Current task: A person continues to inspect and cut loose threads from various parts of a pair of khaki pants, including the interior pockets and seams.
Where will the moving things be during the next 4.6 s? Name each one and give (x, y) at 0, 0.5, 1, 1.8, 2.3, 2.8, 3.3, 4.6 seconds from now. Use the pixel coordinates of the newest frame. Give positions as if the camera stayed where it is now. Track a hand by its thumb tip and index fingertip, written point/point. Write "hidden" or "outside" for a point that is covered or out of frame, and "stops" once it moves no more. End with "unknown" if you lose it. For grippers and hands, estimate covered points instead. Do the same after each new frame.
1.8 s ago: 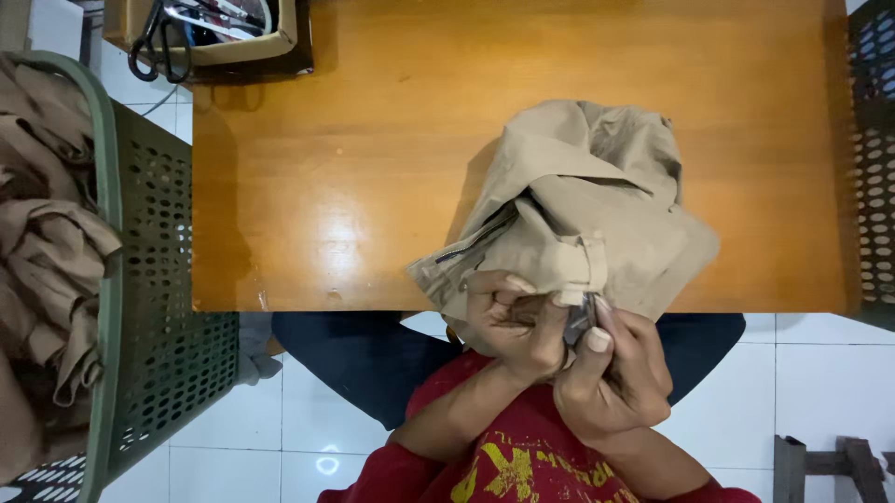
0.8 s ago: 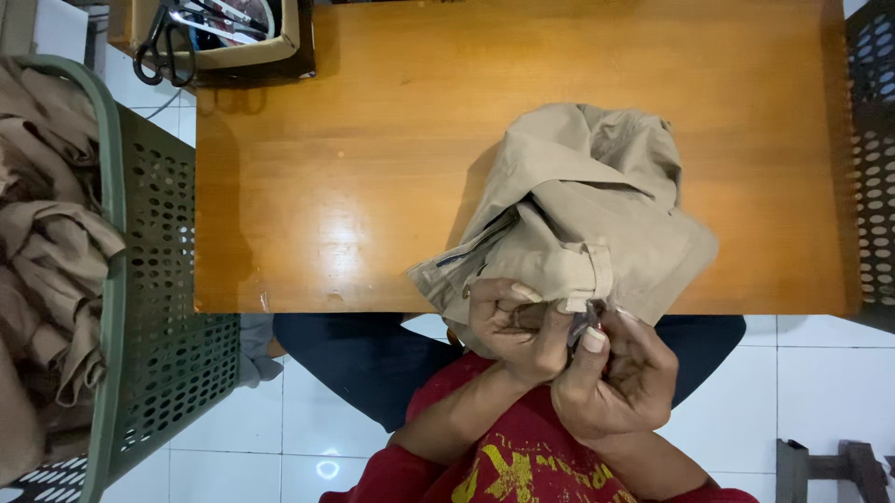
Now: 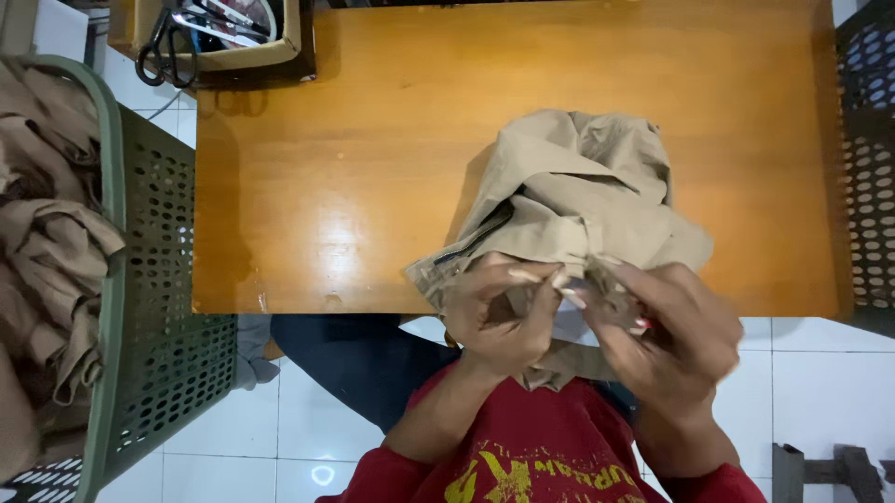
red thread snips: (618, 307) (646, 269) (631, 257) (622, 265) (604, 266) (604, 266) (604, 269) (611, 278)
left hand: (560, 274)/(540, 276) (567, 280)/(537, 237) (561, 265)/(560, 251) (566, 268)/(567, 250) (573, 266)/(573, 257) (570, 267)/(573, 260) (573, 271)/(574, 262) (565, 275)/(567, 257)
right hand: (569, 290)/(610, 263) (588, 249)/(589, 252) (665, 254)/(571, 232) (605, 257)/(605, 251) (604, 259)/(592, 251) (608, 257)/(590, 253) (596, 269)/(599, 254) (619, 282)/(617, 264)

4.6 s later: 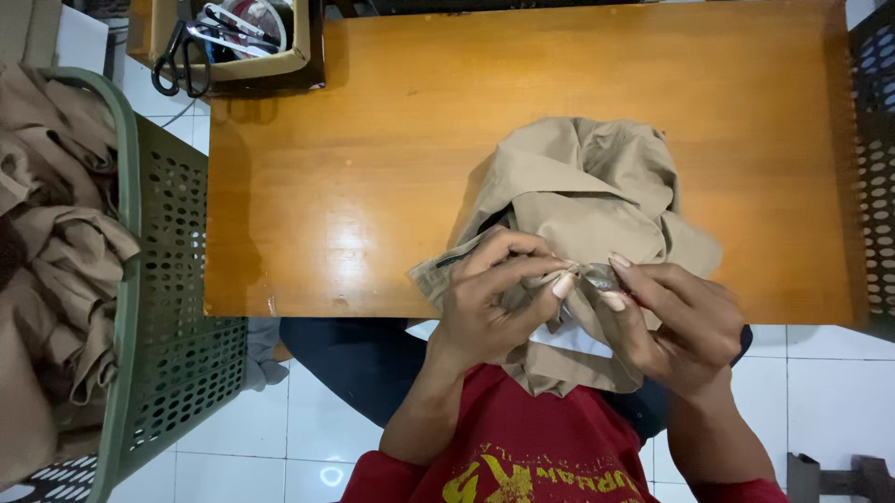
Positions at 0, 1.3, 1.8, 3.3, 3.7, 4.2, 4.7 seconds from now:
red thread snips: (613, 282) (615, 283) (630, 294) (614, 293) (614, 293) (637, 304) (621, 327)
left hand: (565, 279)/(567, 262) (566, 278)/(570, 268) (559, 276)/(563, 258) (566, 277)/(572, 272) (565, 273)/(573, 271) (555, 256)/(562, 248) (557, 284)/(559, 281)
right hand: (620, 286)/(619, 268) (604, 275)/(609, 259) (609, 288)/(623, 269) (598, 281)/(604, 272) (599, 277)/(607, 271) (595, 294)/(617, 253) (573, 293)/(580, 292)

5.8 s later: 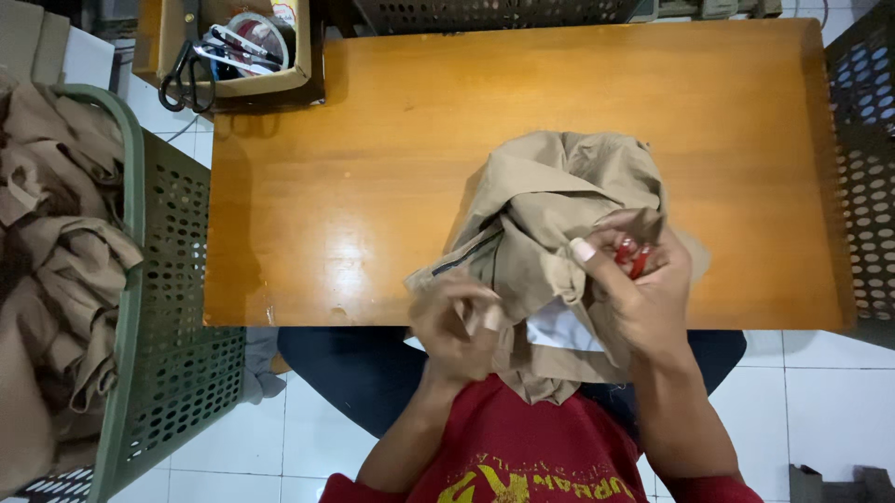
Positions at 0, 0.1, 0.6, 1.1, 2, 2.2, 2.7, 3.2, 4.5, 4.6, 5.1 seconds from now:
khaki pants: (557, 235) (554, 235) (562, 238) (564, 246) (588, 265) (578, 266) (545, 262) (528, 254) (543, 174) (580, 172) (569, 188)
red thread snips: (636, 247) (652, 242) (679, 284) (643, 313) (703, 224) (673, 216) (619, 202) (657, 218) (736, 238) (856, 229) (862, 226)
left hand: (494, 305)/(495, 300) (540, 343)/(540, 336) (470, 239)/(455, 210) (466, 256)/(471, 227) (469, 245)/(475, 257) (422, 220)/(427, 237) (435, 218)/(441, 238) (429, 267)/(435, 237) outside (466, 38)/(454, 19) (412, 244)/(401, 214)
right hand: (573, 242)/(594, 223) (588, 237)/(612, 217) (609, 265)/(653, 250) (590, 307)/(600, 292) (656, 189)/(665, 187) outside/(837, 184) (581, 206)/(589, 173) (631, 208)/(637, 198) (684, 230)/(708, 240) (789, 198)/(800, 217) (810, 194)/(807, 207)

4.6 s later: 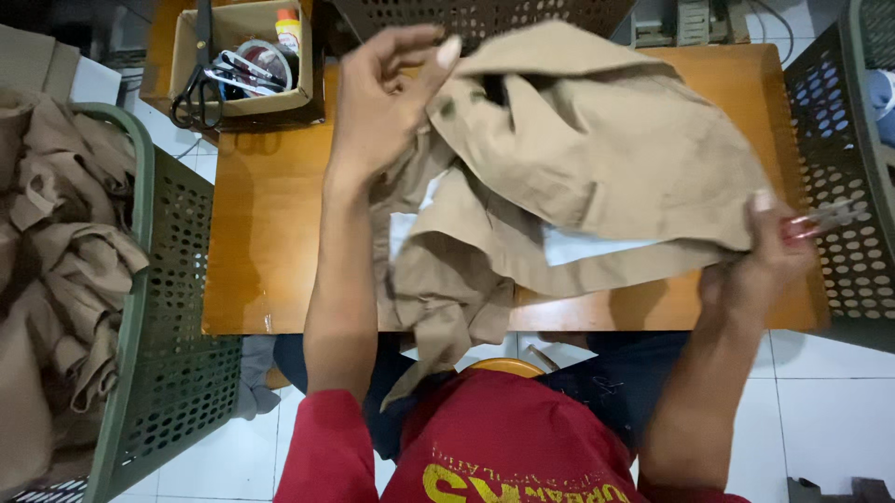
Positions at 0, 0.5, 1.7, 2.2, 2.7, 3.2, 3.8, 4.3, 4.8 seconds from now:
khaki pants: (559, 175) (552, 195) (523, 197) (509, 196) (506, 202) (503, 202) (503, 203) (512, 194) (514, 194)
red thread snips: (811, 224) (817, 222) (780, 250) (556, 261) (579, 245) (634, 221) (645, 217) (549, 281) (604, 253)
left hand: (452, 54)/(442, 39) (406, 248)/(396, 221) (332, 163)/(336, 158) (359, 241)/(367, 223) (345, 249)/(356, 233) (357, 265)/(339, 250) (396, 277)/(374, 241) (449, 215)/(449, 192) (425, 164)/(435, 187)
right hand: (751, 198)/(762, 215) (769, 194)/(769, 206) (771, 223)/(778, 227) (518, 252)/(523, 245) (540, 232)/(546, 243) (601, 210)/(600, 203) (621, 204)/(621, 194) (516, 266)/(523, 270) (558, 246)/(569, 242)

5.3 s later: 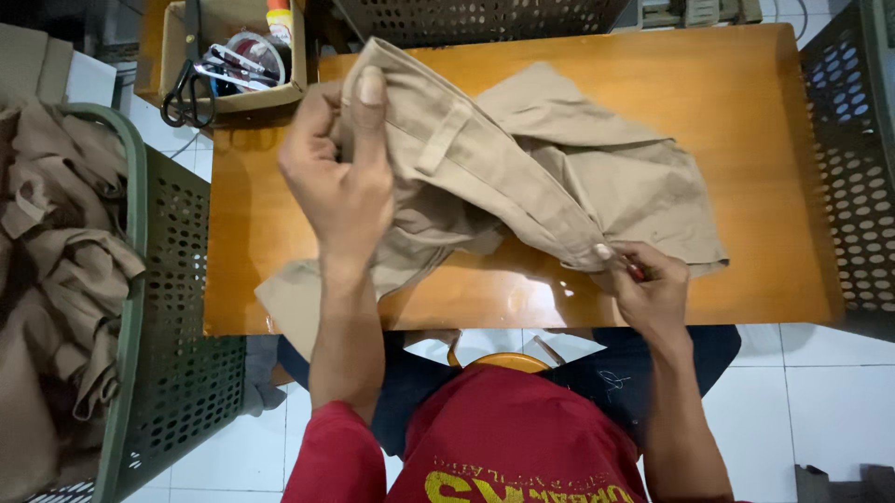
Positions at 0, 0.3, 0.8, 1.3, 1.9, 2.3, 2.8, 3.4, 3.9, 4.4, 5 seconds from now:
khaki pants: (510, 189) (494, 187) (495, 226) (498, 219) (509, 208) (506, 211) (502, 206) (501, 195) (505, 193) (498, 201) (493, 201)
red thread snips: (633, 270) (682, 237) (700, 241) (721, 261) (758, 183) (734, 181) (627, 255) (729, 221) (740, 224) (729, 209) (619, 242)
left hand: (372, 85)/(377, 111) (319, 42)/(332, 87) (398, 261)/(441, 238) (460, 192)/(424, 114) (479, 163)/(484, 154) (514, 210)/(508, 175) (496, 163)/(495, 153) (542, 270)/(548, 221) (488, 220)/(485, 210) (378, 136)/(408, 138) (410, 244)/(380, 202)
right hand: (603, 255)/(605, 251) (647, 215)/(647, 227) (657, 222)/(672, 245) (691, 242)/(737, 247) (739, 163)/(761, 163) (716, 172)/(740, 161) (592, 233)/(621, 230) (695, 190)/(715, 197) (709, 193)/(715, 203) (693, 178)/(720, 167) (586, 231)/(594, 199)

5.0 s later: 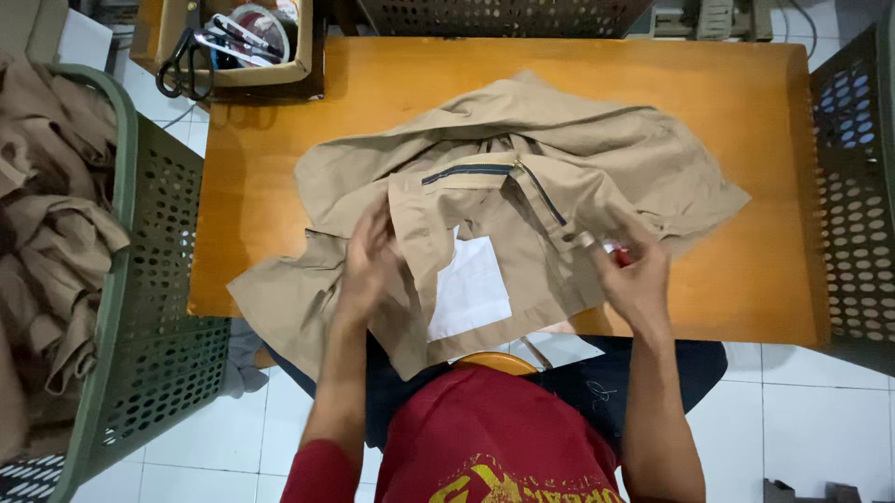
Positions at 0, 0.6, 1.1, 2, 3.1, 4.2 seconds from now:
khaki pants: (496, 203) (489, 201) (496, 202) (492, 208) (500, 225) (499, 218)
red thread snips: (620, 253) (515, 282) (610, 269) (651, 250) (692, 269) (692, 257)
left hand: (408, 240)/(380, 194) (392, 242)/(397, 271) (346, 195)/(359, 200) (525, 350)/(549, 301) (529, 212)/(535, 149) (549, 286)/(536, 297)
right hand: (587, 240)/(598, 207) (495, 283)/(499, 272) (584, 265)/(588, 272) (618, 237)/(628, 262) (654, 247)/(650, 265) (645, 229)/(647, 265)

